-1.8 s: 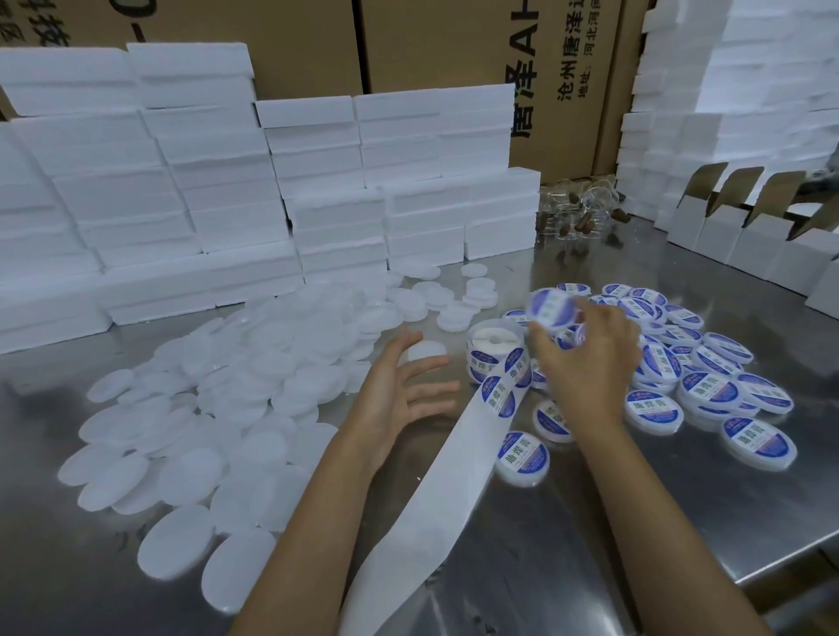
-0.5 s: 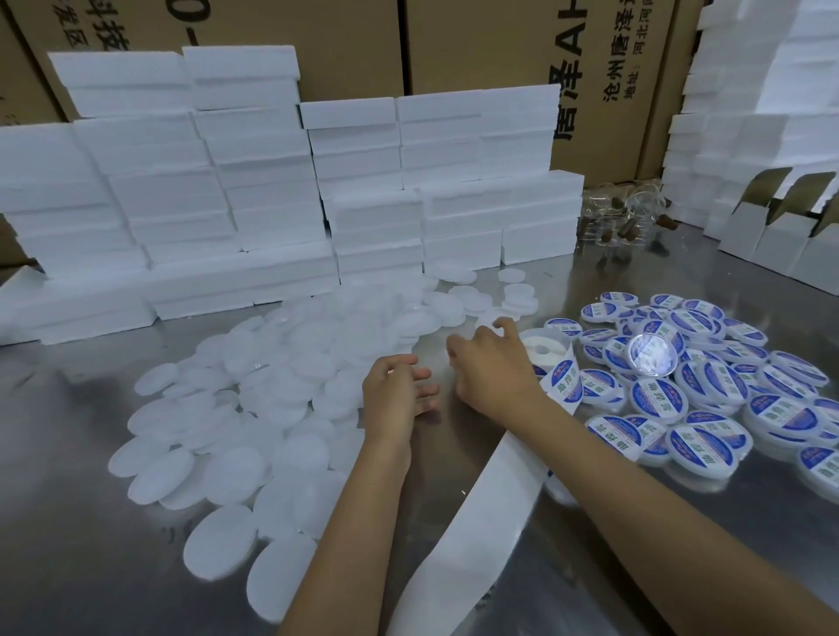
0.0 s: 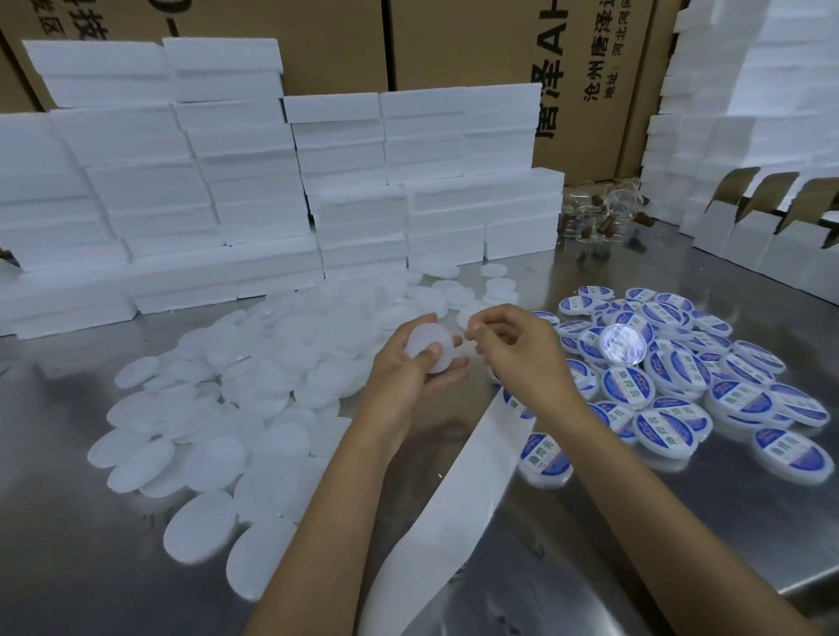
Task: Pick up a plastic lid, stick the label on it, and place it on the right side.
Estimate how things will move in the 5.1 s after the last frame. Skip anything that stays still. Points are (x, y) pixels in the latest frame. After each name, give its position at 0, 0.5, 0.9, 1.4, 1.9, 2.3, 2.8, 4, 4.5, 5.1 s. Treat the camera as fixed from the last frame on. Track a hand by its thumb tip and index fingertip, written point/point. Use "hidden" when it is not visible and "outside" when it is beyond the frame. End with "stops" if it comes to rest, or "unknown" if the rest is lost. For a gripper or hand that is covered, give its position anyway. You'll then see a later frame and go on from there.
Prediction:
round plastic lid: (430, 348) (446, 366) (447, 372) (450, 370) (450, 373) (442, 376) (432, 390) (431, 369) (426, 364) (441, 369)
left hand: (434, 345)/(437, 316) (475, 382)/(462, 344) (474, 390)/(464, 355) (473, 380)/(479, 370) (472, 394)/(473, 377) (463, 397)/(460, 370) (457, 423)/(456, 384) (398, 338)/(439, 343) (395, 332)/(436, 343) (402, 332)/(454, 345)
right hand: (477, 322)/(470, 324) (503, 394)/(523, 356) (466, 406)/(488, 378) (470, 408)/(478, 389) (470, 409)/(483, 398) (465, 421)/(477, 416) (504, 366)/(516, 356) (428, 371)/(449, 352) (419, 369)/(460, 335) (439, 348)/(469, 361)

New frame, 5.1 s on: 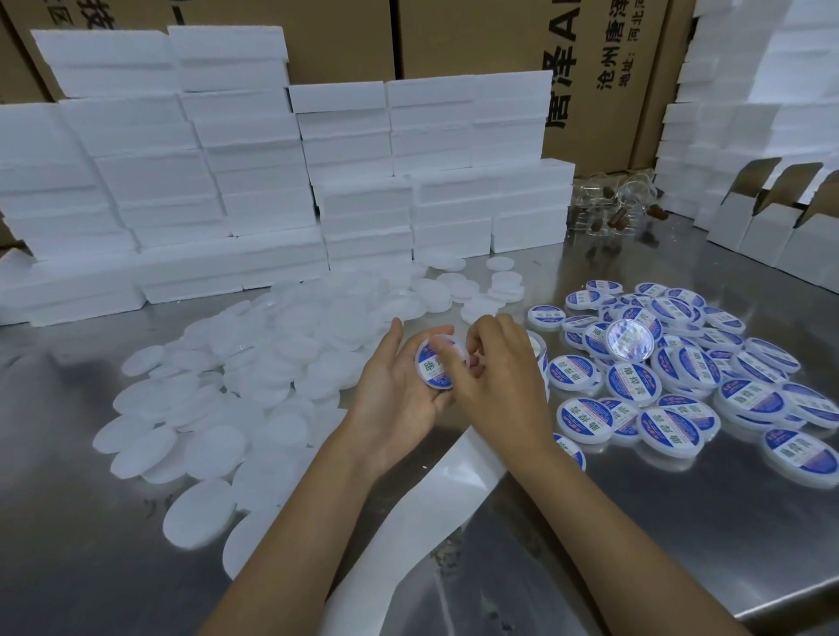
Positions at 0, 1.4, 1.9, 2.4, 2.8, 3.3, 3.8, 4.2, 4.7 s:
round plastic lid: (440, 362) (438, 366) (442, 359) (663, 308) (649, 311) hidden hidden hidden hidden
round plastic lid: (478, 309) (478, 309) (478, 309) (478, 309) (478, 309) (478, 308) (467, 304) (447, 308) (429, 365)
right hand: (439, 341)/(469, 354) (442, 346)/(467, 359) (428, 376)/(457, 340) (648, 314)/(704, 296) (631, 313)/(644, 294) (486, 315)/(479, 297) (479, 309)/(480, 305) (462, 295)/(457, 295) (518, 382)/(523, 385)

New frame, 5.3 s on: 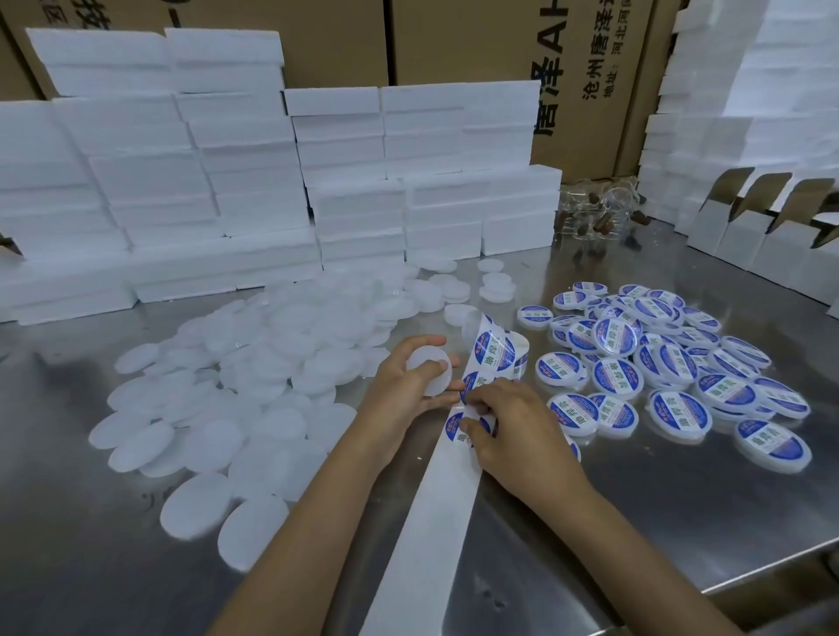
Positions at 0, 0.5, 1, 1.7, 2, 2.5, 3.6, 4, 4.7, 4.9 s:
round plastic lid: (429, 370) (438, 374) (432, 369) (445, 380) (431, 350) (445, 351) (458, 338) (459, 340) (448, 351) (468, 345)
left hand: (438, 364)/(446, 342) (448, 368)/(456, 347) (438, 356)/(448, 336) (454, 351)/(467, 351) (403, 318)/(444, 326) (415, 315)/(458, 324) (422, 309)/(465, 313) (423, 308)/(469, 313) (437, 319)/(441, 329) (456, 339)/(464, 312)
right hand: (461, 414)/(460, 395) (467, 413)/(468, 403) (466, 402)/(464, 389) (508, 352)/(521, 348) (447, 346)/(466, 333) (437, 355)/(455, 341) (459, 327)/(479, 347) (445, 341)/(475, 348) (454, 341)/(478, 385) (491, 323)/(482, 368)

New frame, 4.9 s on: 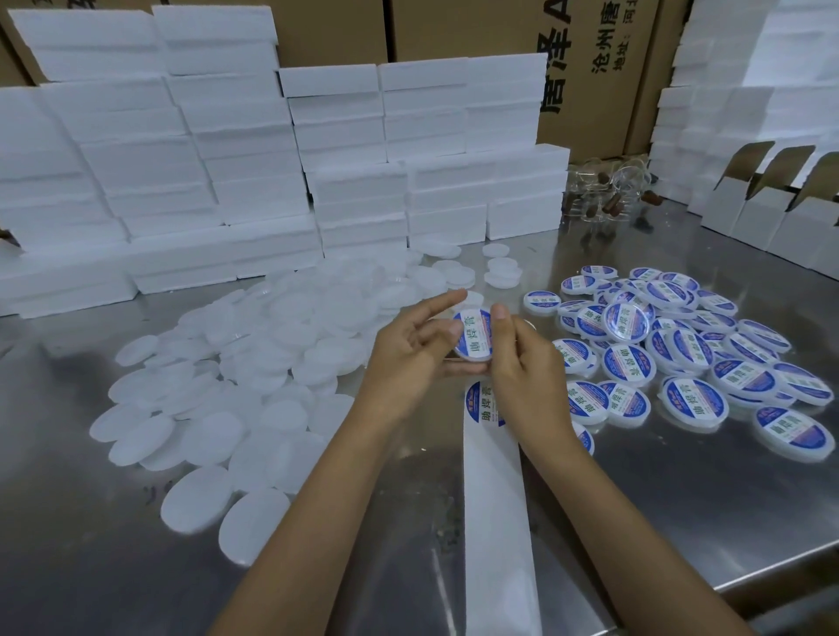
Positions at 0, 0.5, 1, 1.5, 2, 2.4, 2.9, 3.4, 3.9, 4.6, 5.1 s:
round plastic lid: (472, 333) (457, 341) (461, 331) (620, 292) hidden hidden hidden hidden hidden hidden hidden
round plastic lid: (467, 299) (467, 299) (467, 299) (467, 299) (467, 299) (463, 296) (440, 252) (410, 315) (429, 352) (431, 372) (433, 367)
left hand: (460, 327)/(468, 298) (445, 313)/(451, 313) (444, 318)/(449, 298) (394, 331)/(405, 319) (397, 353)/(412, 338) (394, 346)/(409, 333) (378, 305)/(394, 306) (414, 322)/(408, 280) (418, 359)/(442, 330) (423, 376)/(450, 352) (423, 374)/(455, 347)
right hand: (497, 309)/(487, 357) (467, 322)/(495, 378) (486, 320)/(487, 362) (624, 305)/(592, 313) (524, 289)/(514, 289) (457, 308)/(468, 295) (434, 276)/(443, 237) (475, 346)/(477, 320) (461, 429)/(446, 420) (445, 423)/(438, 400) (481, 346)/(495, 332)

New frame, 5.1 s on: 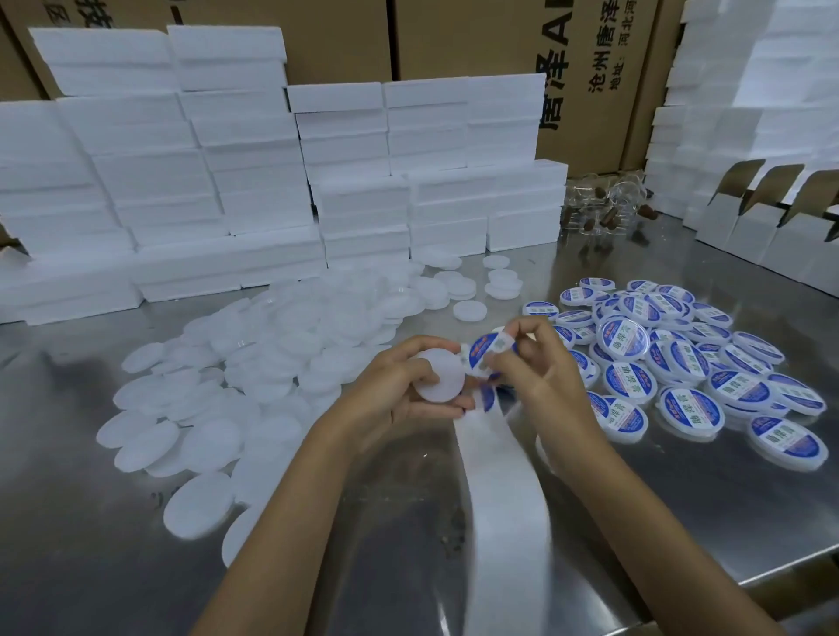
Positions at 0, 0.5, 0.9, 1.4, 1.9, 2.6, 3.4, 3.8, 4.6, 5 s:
round plastic lid: (438, 375) (421, 336) (435, 335) (443, 331) (433, 324) (451, 331) (449, 336) (441, 327) (610, 313) hidden
left hand: (427, 382)/(458, 357) (386, 300)/(431, 309) (405, 298)/(449, 307) (421, 301)/(454, 302) (403, 294)/(445, 294) (407, 288)/(465, 302) (414, 288)/(467, 309) (403, 285)/(452, 297) (391, 353)/(401, 341) (396, 355)/(411, 343)
right hand: (485, 355)/(498, 342) (430, 343)/(441, 323) (433, 337)/(448, 321) (436, 336)/(451, 308) (418, 334)/(465, 300) (435, 314)/(479, 323) (474, 312)/(480, 329) (418, 352)/(461, 309) (588, 309)/(607, 287) (469, 314)/(478, 296)

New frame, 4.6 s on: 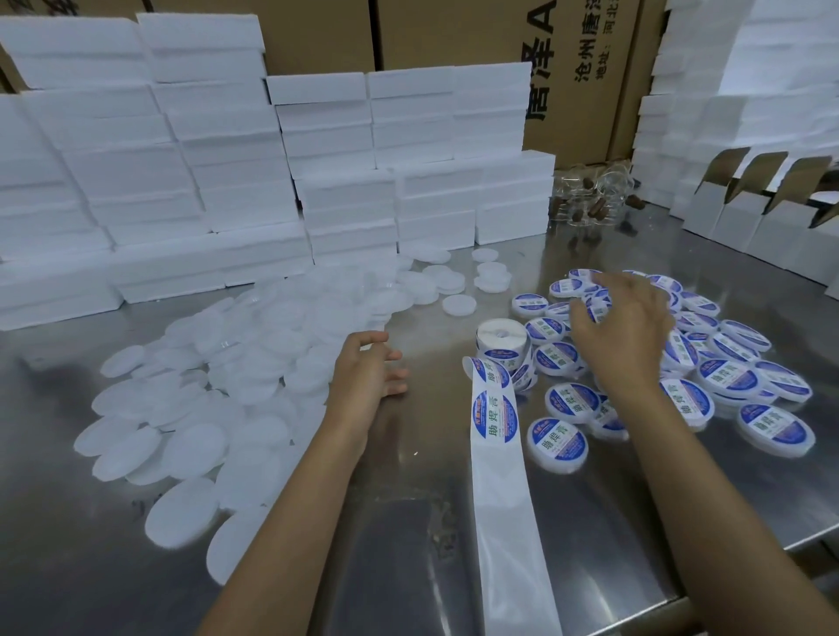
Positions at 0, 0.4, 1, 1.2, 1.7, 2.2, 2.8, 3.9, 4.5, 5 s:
round plastic lid: (459, 304) (457, 303) (410, 298) (393, 317) (415, 346) (426, 343) (432, 348) (402, 319) (417, 322) (415, 318)
left hand: (379, 350)/(389, 337) (385, 352)/(399, 339) (387, 316)/(397, 320) (395, 312)/(396, 301) (410, 345)/(425, 312) (419, 343)/(436, 312) (424, 345)/(440, 324) (369, 289)/(410, 285) (381, 290)/(427, 292) (379, 284)/(424, 286)
right hand: (577, 301)/(595, 278) (458, 308)/(467, 290) (409, 315)/(414, 282) (393, 332)/(392, 294) (503, 364)/(514, 354) (461, 372)/(462, 359) (464, 374)/(465, 355) (404, 322)/(416, 296) (409, 327)/(420, 302) (409, 324)/(424, 298)

